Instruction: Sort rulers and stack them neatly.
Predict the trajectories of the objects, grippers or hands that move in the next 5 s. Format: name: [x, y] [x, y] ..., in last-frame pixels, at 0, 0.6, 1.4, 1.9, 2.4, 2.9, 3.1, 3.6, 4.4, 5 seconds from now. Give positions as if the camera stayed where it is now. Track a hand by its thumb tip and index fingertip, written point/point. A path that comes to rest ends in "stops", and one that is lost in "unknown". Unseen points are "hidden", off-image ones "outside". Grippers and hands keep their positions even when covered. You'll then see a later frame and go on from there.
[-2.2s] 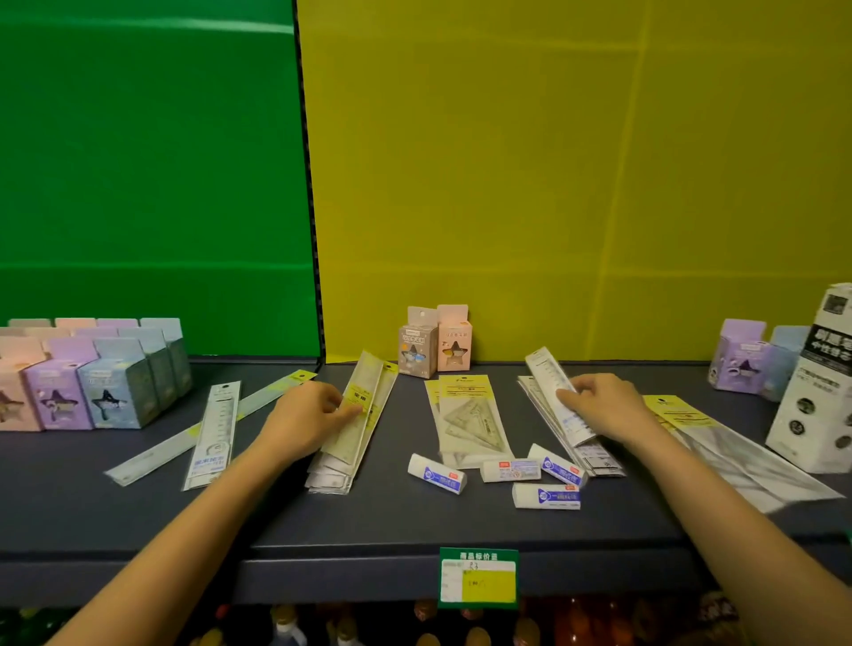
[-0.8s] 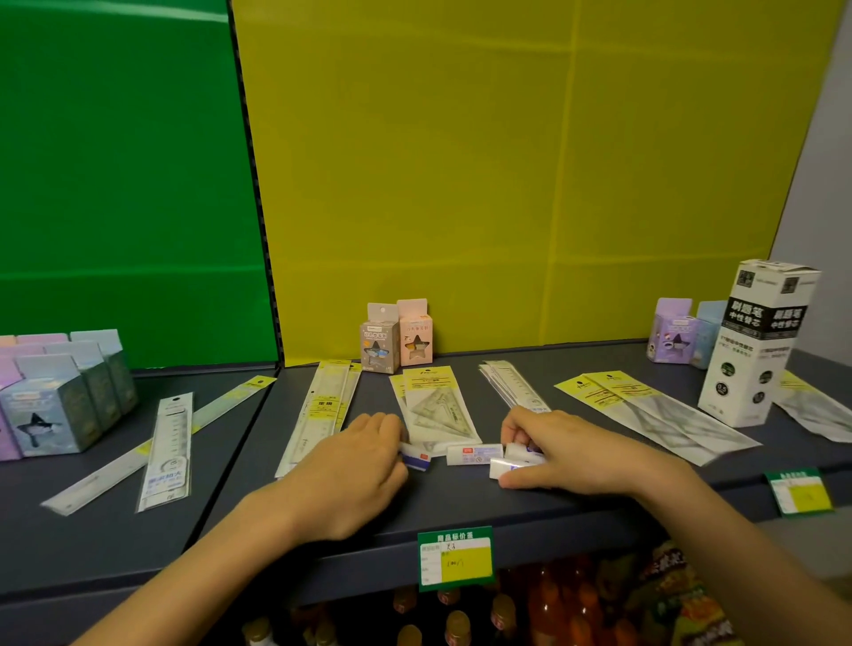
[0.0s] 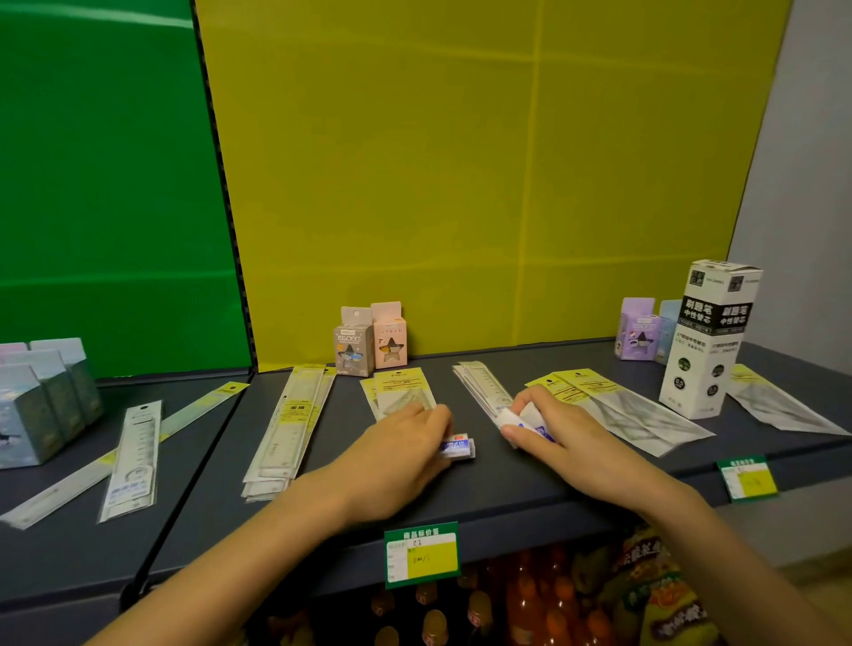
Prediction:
white and blue eraser: [457, 450] [429, 430] outside hidden hidden outside outside outside outside outside
white and blue eraser: [455, 440] [430, 422] outside hidden hidden outside outside outside outside outside
white and blue eraser: [535, 421] [533, 410] outside outside outside outside outside outside outside outside
white and blue eraser: [513, 422] [502, 408] outside hidden outside outside outside outside outside outside
left hand: [461, 443]/[449, 426] [431, 433]/[430, 419] outside unknown
right hand: [499, 420]/[503, 410] [491, 404]/[494, 394] outside outside outside outside outside outside outside outside

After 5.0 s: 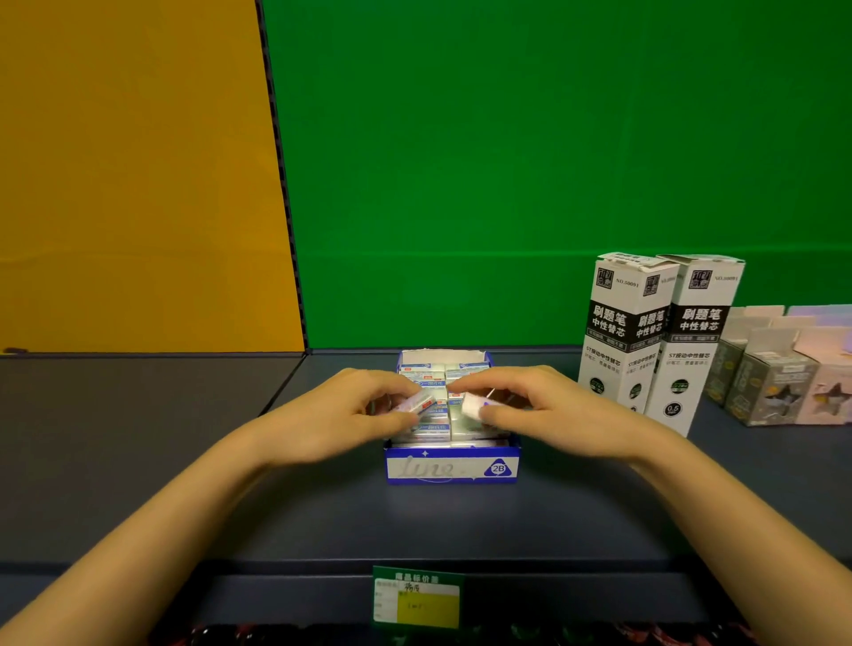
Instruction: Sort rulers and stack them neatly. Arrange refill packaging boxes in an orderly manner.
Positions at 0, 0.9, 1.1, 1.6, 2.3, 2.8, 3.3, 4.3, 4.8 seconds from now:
white and blue eraser: [415, 402] [416, 426] [422, 435] [432, 441] [432, 435] [432, 435] hidden hidden hidden
white and blue eraser: [477, 408] [470, 437] [468, 440] [468, 441] [473, 434] [473, 434] hidden hidden hidden
tall white pen refill box: [624, 344] [624, 344] [624, 344] [624, 344] [624, 344] [624, 344] [624, 344] outside outside
tall white pen refill box: [694, 344] [694, 344] [694, 344] [694, 344] [694, 344] [694, 344] [694, 344] outside outside
left hand: [430, 412]/[439, 402] [423, 432]/[438, 410] [421, 430]/[437, 412] [420, 433]/[429, 425] [433, 423]/[439, 394] [438, 428]/[442, 418] [622, 393]/[567, 305] outside outside
right hand: [471, 411]/[442, 387] [478, 438]/[463, 430] [479, 441]/[459, 432] [477, 438]/[461, 431] [482, 423]/[468, 402] [489, 422]/[472, 399] [703, 371]/[727, 330] outside outside

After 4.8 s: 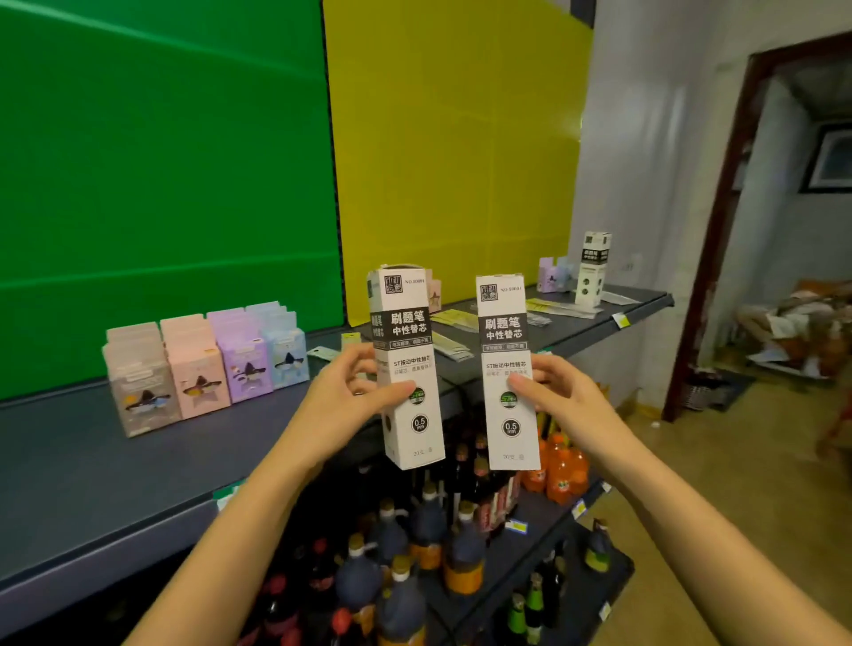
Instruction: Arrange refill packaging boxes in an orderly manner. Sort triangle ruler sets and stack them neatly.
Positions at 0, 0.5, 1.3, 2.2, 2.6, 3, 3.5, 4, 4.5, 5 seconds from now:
tall white pen refill box: [407, 366] [579, 325] [596, 259] [564, 262] stops
tall white pen refill box: [507, 372] [650, 334] [650, 266] [596, 257] stops
yellow-topped triangle ruler packets: [618, 298] [618, 298] [618, 298] [618, 298] [618, 298] [618, 292] [614, 293] [619, 291] [622, 290] [627, 274]
left hand: [418, 387]/[398, 353] [586, 339]/[568, 315] [597, 267]/[586, 252] [569, 269]/[555, 261] [568, 272]/[551, 264] [579, 289]/[551, 293] [580, 306]/[548, 299] [586, 306]/[546, 297] [593, 308]/[566, 305] [595, 307]/[592, 297]
right hand: [511, 374]/[508, 356] [652, 338]/[646, 325] [649, 270]/[647, 263] [594, 263]/[586, 256] [589, 271]/[579, 261] [608, 288]/[601, 285] [603, 296]/[594, 285] [612, 298]/[600, 291] [616, 301]/[600, 296] [619, 280]/[615, 275]

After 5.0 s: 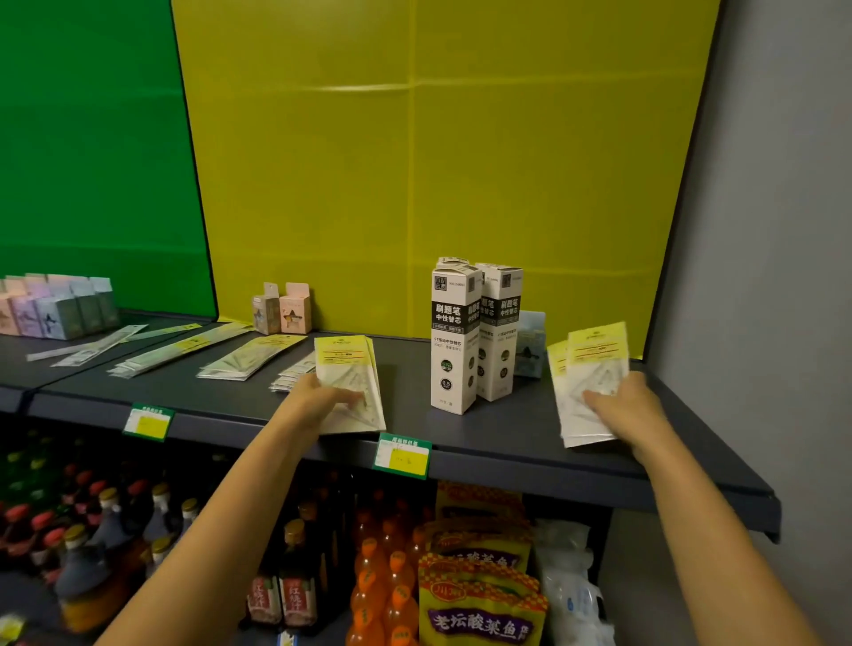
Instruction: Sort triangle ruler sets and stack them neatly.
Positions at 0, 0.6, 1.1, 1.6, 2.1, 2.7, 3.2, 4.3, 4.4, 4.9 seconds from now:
yellow-topped triangle ruler packets: [349, 384] [180, 358] [168, 350] [238, 343] [242, 358] [255, 374] [247, 367] hidden hidden hidden
yellow-topped triangle ruler packets: [591, 384] [469, 274] [281, 333] [275, 326] [273, 342] [265, 355] [254, 352] stops
stack of triangle ruler packets: [250, 356] [250, 356] [250, 356] [250, 356] [250, 356] [244, 383] [232, 377] hidden hidden hidden
left hand: [361, 403]/[357, 382] [174, 373]/[185, 353] [156, 359]/[172, 341] [228, 340]/[246, 323] [237, 342]/[250, 335] [252, 337]/[262, 331] [243, 331]/[262, 331] [62, 320]/[76, 324] [59, 330]/[69, 331] [81, 343]/[61, 352]
right hand: [581, 392]/[618, 382] [451, 288]/[484, 257] [284, 339]/[296, 320] [273, 337]/[281, 322] [270, 352]/[275, 337] [266, 332]/[272, 331] [265, 322]/[258, 330] [136, 313]/[135, 315] [115, 317]/[119, 322] [65, 343]/[116, 343]

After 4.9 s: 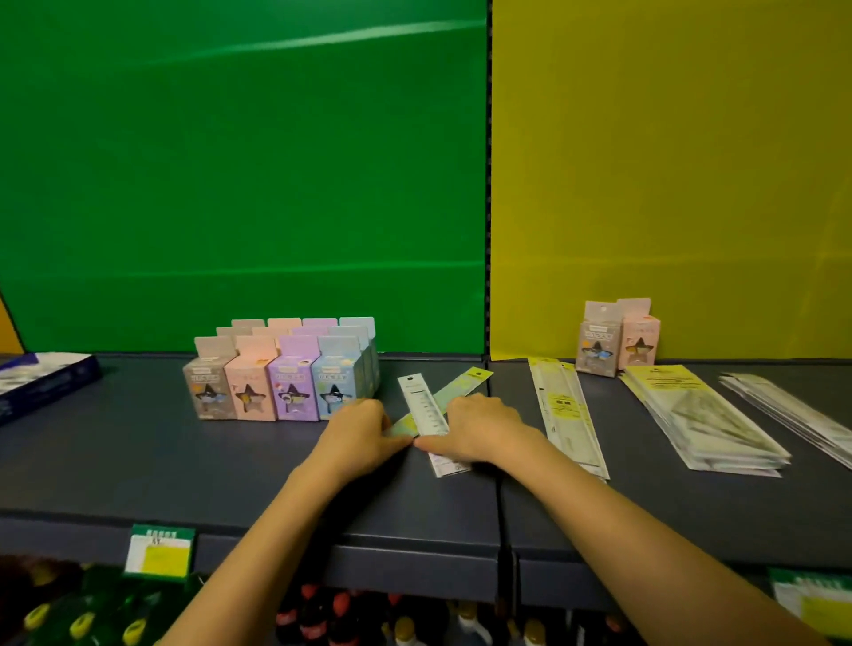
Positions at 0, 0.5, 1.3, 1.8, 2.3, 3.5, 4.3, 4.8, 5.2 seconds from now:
long ruler in yellow-label sleeve: [426, 412] [417, 416] [545, 384] [562, 415] stops
short ruler in white sleeve: [433, 424] [434, 406] [734, 339] outside [839, 428] [796, 427] outside [839, 430] [839, 430]
stack of white-sleeved rulers: [796, 417] [796, 417] [796, 417] [796, 417] [796, 417] [806, 437] outside [841, 435] [841, 435]
left hand: [412, 429]/[381, 446] [411, 433]/[399, 424] [545, 401]/[536, 425] [575, 419]/[559, 445] [848, 420]/[848, 421] [799, 374]/[731, 380] [801, 366]/[804, 352] [547, 395]/[543, 396] [550, 393]/[531, 387]
right hand: [412, 437]/[451, 421] [425, 421]/[448, 412] [737, 359]/[716, 366] outside/[840, 379] outside/[849, 432] [851, 357]/[806, 370] [850, 372]/[816, 347] [615, 391]/[604, 391] [579, 395]/[567, 389]

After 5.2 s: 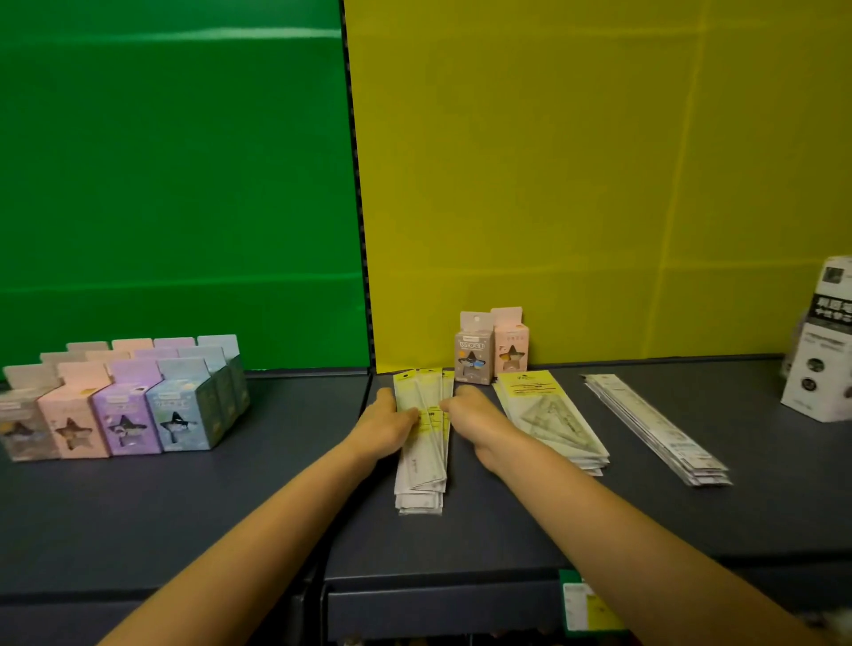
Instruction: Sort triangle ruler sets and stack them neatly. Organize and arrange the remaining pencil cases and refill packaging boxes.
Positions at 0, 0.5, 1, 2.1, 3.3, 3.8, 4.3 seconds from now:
grey-brown star-window box: [474, 350] [474, 350] [474, 350] [474, 350] [459, 319] [315, 368] outside
pink star-window box: [510, 344] [510, 344] [510, 344] [510, 344] [518, 313] [425, 351] [132, 484]
left hand: [415, 406]/[402, 401] [419, 397]/[400, 378] [417, 395]/[403, 388] [422, 394]/[413, 375] [465, 329]/[453, 299] [320, 379]/[303, 337] outside
right hand: [440, 407]/[435, 401] [428, 377]/[420, 385] [434, 376]/[409, 393] [442, 386]/[441, 372] [515, 322]/[520, 297] [423, 360]/[422, 311] [117, 492]/[157, 422]

